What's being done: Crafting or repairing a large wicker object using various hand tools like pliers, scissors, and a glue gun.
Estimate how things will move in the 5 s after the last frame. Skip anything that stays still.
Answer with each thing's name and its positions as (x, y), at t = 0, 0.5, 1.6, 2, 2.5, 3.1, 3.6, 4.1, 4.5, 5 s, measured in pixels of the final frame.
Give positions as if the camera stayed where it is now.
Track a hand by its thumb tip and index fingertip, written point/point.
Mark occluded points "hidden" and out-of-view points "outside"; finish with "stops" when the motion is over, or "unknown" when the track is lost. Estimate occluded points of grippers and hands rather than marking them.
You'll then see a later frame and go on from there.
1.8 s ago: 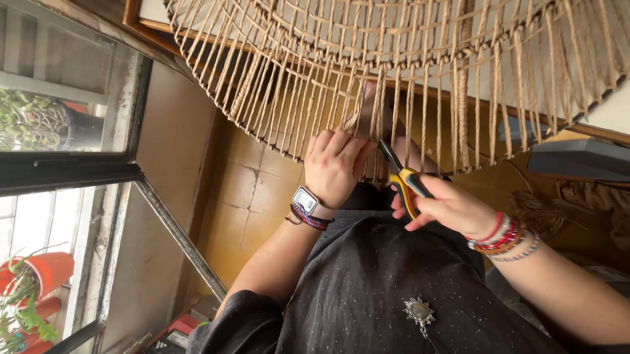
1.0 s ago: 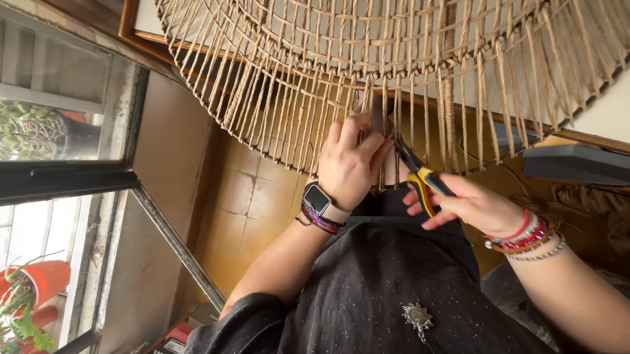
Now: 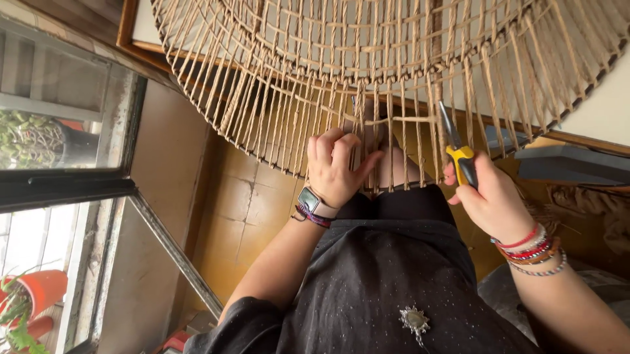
yellow and black needle-nose pliers: (459, 153) (387, 177) (356, 173) (378, 153) (383, 163) (415, 151) (505, 175) (529, 182) (405, 184) (390, 179)
black-handled scissors: hidden hidden hidden hidden hidden outside outside outside (457, 178) (445, 156)
tan paper cord weaving strand: (404, 119) (402, 120) (407, 113) (406, 114) (408, 113) (428, 105) (418, 107) (409, 109) (401, 110) (401, 110)
left hand: (381, 151)/(355, 139) (378, 163)/(391, 155) (367, 174)/(356, 164) (390, 156)/(373, 147) (396, 165)/(382, 151) (428, 154)/(407, 143) (530, 187)/(488, 177) (548, 193)/(536, 185) (431, 188)/(415, 185) (411, 180)/(400, 180)
right hand: (464, 185)/(454, 174) (386, 197)/(381, 154) (449, 105)/(452, 107) (444, 106)/(445, 112) (442, 106)/(445, 108) (466, 101)/(462, 106) outside (581, 173)/(600, 145) (436, 209)/(438, 188) (423, 183)/(428, 173)

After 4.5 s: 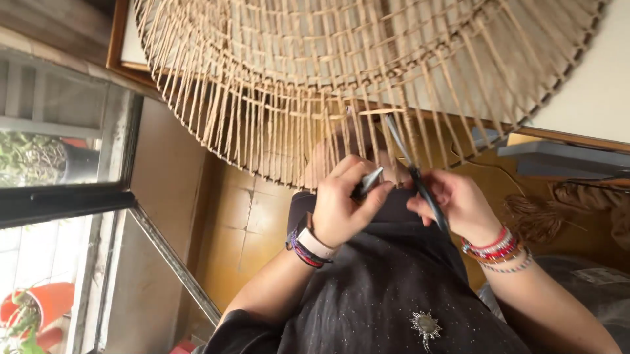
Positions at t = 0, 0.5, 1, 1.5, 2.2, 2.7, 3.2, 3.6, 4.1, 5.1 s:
yellow and black needle-nose pliers: (366, 183) (353, 179) (373, 112) (368, 113) (376, 114) (374, 111) (374, 113) (372, 112) (372, 112) (393, 67)
black-handled scissors: (415, 175) (401, 155) (402, 149) (397, 145) (398, 142) (397, 137) (395, 131) (395, 134) (462, 133) (448, 145)
tan paper cord weaving strand: (374, 112) (374, 112) (379, 101) (373, 100) (374, 100) (375, 99) (374, 100) (368, 99) hidden hidden
left hand: (390, 186)/(376, 183) (373, 179)/(363, 179) (380, 115)/(367, 114) (381, 117)/(370, 115) (387, 115)/(375, 117) (381, 116)/(373, 114) (382, 118)/(372, 115) (382, 119)/(372, 113) (386, 114)/(378, 102) (385, 79)/(382, 65)
right hand: (407, 207)/(409, 187) (391, 182)/(397, 172) (391, 179)/(397, 164) (389, 174)/(393, 162) (391, 174)/(395, 162) (385, 169)/(393, 158) (381, 159)/(392, 146) (380, 162)/(393, 148) (431, 164)/(447, 144) (441, 171)/(450, 149)

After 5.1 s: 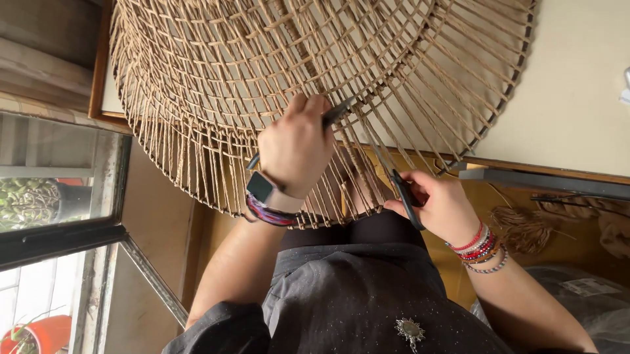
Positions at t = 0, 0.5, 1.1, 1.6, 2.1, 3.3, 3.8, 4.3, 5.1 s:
yellow and black needle-nose pliers: (333, 114) (434, 159) (539, 111) (426, 181) (374, 191) (372, 178) (491, 141) (524, 123) (535, 109)
black-handled scissors: (396, 179) (484, 138) (563, 124) (563, 124) (563, 124) (563, 124) (563, 124) (563, 124) (575, 119)
left hand: (327, 125)/(323, 113) (449, 179)/(449, 107) (565, 124)/(555, 60) (443, 183)/(413, 121) (297, 197)/(300, 182) (303, 200)/(309, 192) (384, 196)/(393, 192) (500, 178)/(523, 143) (385, 196)/(397, 189)
right hand: (391, 203)/(399, 182) (470, 181)/(498, 143) (564, 145)/(579, 128) (410, 219)/(411, 201) (379, 226)/(381, 193) (373, 213)/(379, 200) (465, 163)/(497, 154) (492, 146)/(544, 136) (552, 149)/(577, 129)

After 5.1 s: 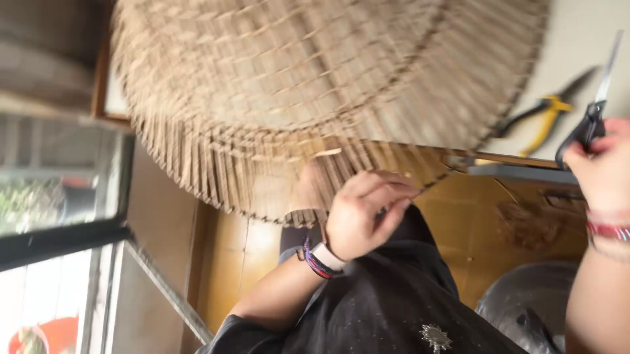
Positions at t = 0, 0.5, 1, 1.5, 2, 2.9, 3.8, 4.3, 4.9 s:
black-handled scissors: (595, 114) (373, 191) (360, 174) (363, 172) (421, 192) (606, 125) stops
tan paper cord weaving strand: (325, 153) (318, 145) (308, 144) (307, 144) (331, 151) stops
short piece of brown paper cord: hidden hidden hidden hidden hidden hidden outside outside (508, 269)
left hand: (405, 199)/(417, 191) (332, 157)/(326, 151) (326, 157)/(324, 156) (325, 157)/(324, 155) (358, 194)/(355, 192) (594, 154)/(627, 107) outside outside (485, 262)/(489, 251)
right hand: (571, 145)/(597, 125) (359, 218)/(378, 191) (346, 203)/(367, 175) (343, 195)/(365, 175) (396, 222)/(426, 196) outside outside outside (534, 275)/(531, 272)

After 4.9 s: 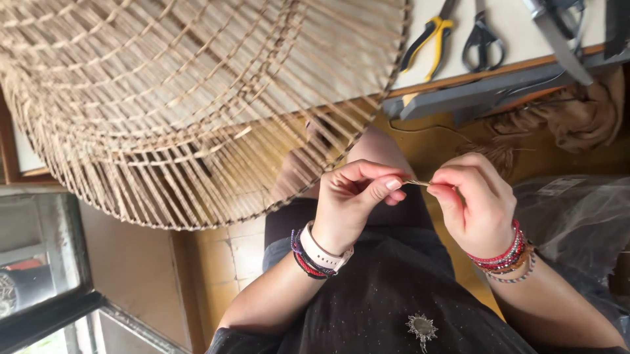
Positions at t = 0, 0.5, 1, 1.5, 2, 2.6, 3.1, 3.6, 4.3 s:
short piece of brown paper cord: (417, 183) (353, 217) (345, 208) (345, 197) (358, 206) (351, 195) (360, 198) (349, 197) (364, 192)
left hand: (396, 184)/(399, 174) (337, 216)/(340, 204) (331, 210)/(334, 198) (355, 203)/(349, 195) (351, 215)/(351, 206) (362, 211)/(352, 195) (361, 205)/(354, 203) (354, 202)/(352, 203) (357, 204)/(350, 206)
right hand: (438, 179)/(438, 179) (359, 209)/(384, 246) (352, 211)/(356, 213) (356, 198)/(355, 196) (370, 203)/(368, 214) (366, 194)/(366, 204) (378, 189)/(377, 199) (357, 196)/(359, 193) (380, 186)/(376, 191)

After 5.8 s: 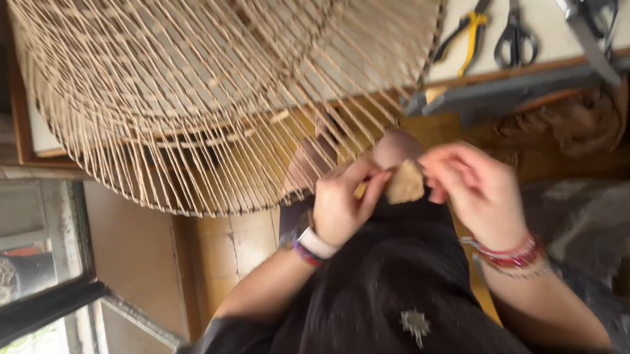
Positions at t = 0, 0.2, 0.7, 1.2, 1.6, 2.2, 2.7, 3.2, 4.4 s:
short piece of brown paper cord: (405, 183) (407, 186) (414, 180) (418, 180) (426, 190) (413, 182) (434, 179) (460, 157) (466, 98)
left hand: (390, 174)/(380, 178) (397, 176)/(390, 179) (397, 168)/(397, 178) (422, 199)/(391, 224) (418, 177)/(407, 207) (401, 177)/(391, 203) (414, 171)/(408, 207) (441, 170)/(420, 195) (448, 96)/(445, 102)
right hand: (432, 163)/(425, 165) (407, 158)/(409, 147) (416, 158)/(428, 172) (419, 152)/(427, 165) (421, 159)/(422, 166) (453, 133)/(450, 137) (428, 148)/(448, 164) (461, 125)/(473, 141) (507, 52)/(537, 20)

